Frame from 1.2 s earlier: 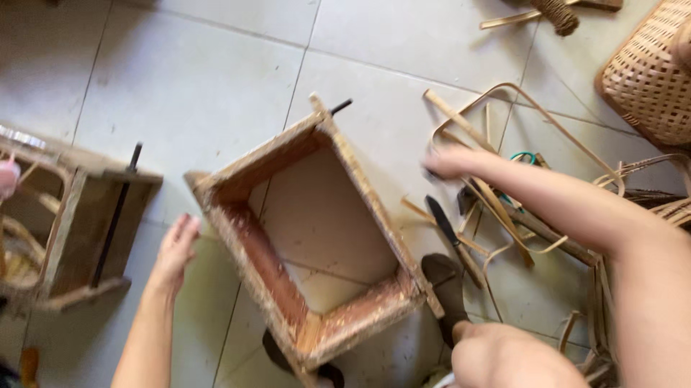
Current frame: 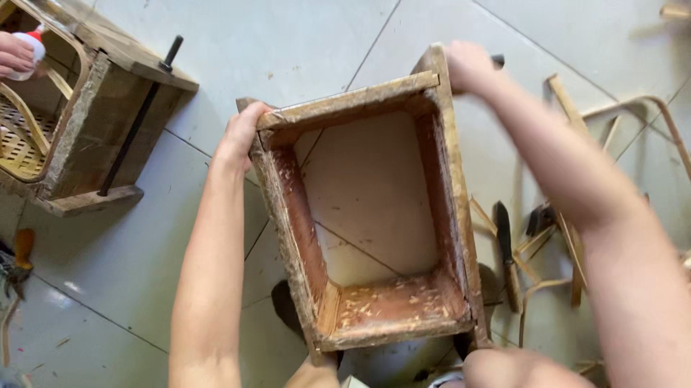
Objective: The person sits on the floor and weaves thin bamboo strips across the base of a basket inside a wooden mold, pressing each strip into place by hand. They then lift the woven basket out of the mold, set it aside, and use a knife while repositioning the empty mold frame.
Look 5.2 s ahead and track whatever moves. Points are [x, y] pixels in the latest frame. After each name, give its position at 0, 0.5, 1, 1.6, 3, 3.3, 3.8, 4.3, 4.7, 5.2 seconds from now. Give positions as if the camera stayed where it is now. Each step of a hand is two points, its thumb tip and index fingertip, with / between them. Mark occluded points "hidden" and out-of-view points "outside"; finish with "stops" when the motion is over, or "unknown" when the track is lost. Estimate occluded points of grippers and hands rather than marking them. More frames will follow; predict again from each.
right hand: [419, 74]/[427, 72] [424, 72]/[424, 65] [411, 85]/[412, 76] [424, 64]/[420, 49] [413, 53]/[415, 34] [422, 74]/[420, 65] [413, 74]/[410, 64] [410, 75]/[407, 68] [416, 77]/[420, 74] [415, 71]/[431, 76]

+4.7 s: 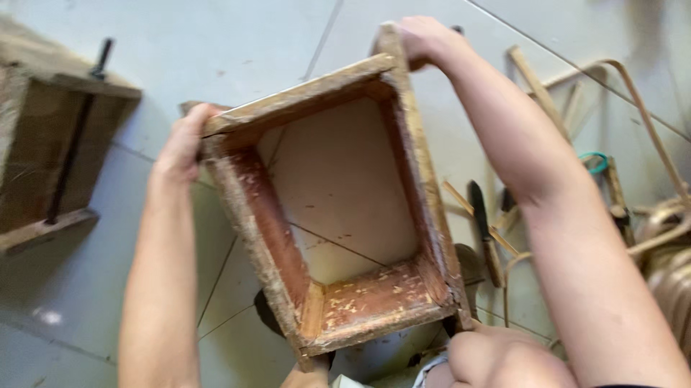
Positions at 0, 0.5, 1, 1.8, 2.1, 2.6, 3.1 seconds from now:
empty rectangular wooden mold frame: [333, 205] [332, 208] [331, 205] [289, 175] [293, 197] [276, 193] [324, 151]
small black metal wrench: [456, 31] [445, 38] [474, 126] [466, 87] [504, 187] [503, 253] [508, 266]
left hand: [220, 102]/[231, 109] [216, 109]/[229, 114] [212, 93]/[180, 84] [165, 183]/[150, 205] [194, 251]/[184, 258] [304, 274]/[298, 252] [321, 215]/[308, 199]
right hand: [375, 60]/[379, 56] [372, 54]/[390, 57] [458, 135]/[463, 127] [444, 100]/[448, 91] [490, 185]/[497, 156] [496, 275]/[504, 256] outside

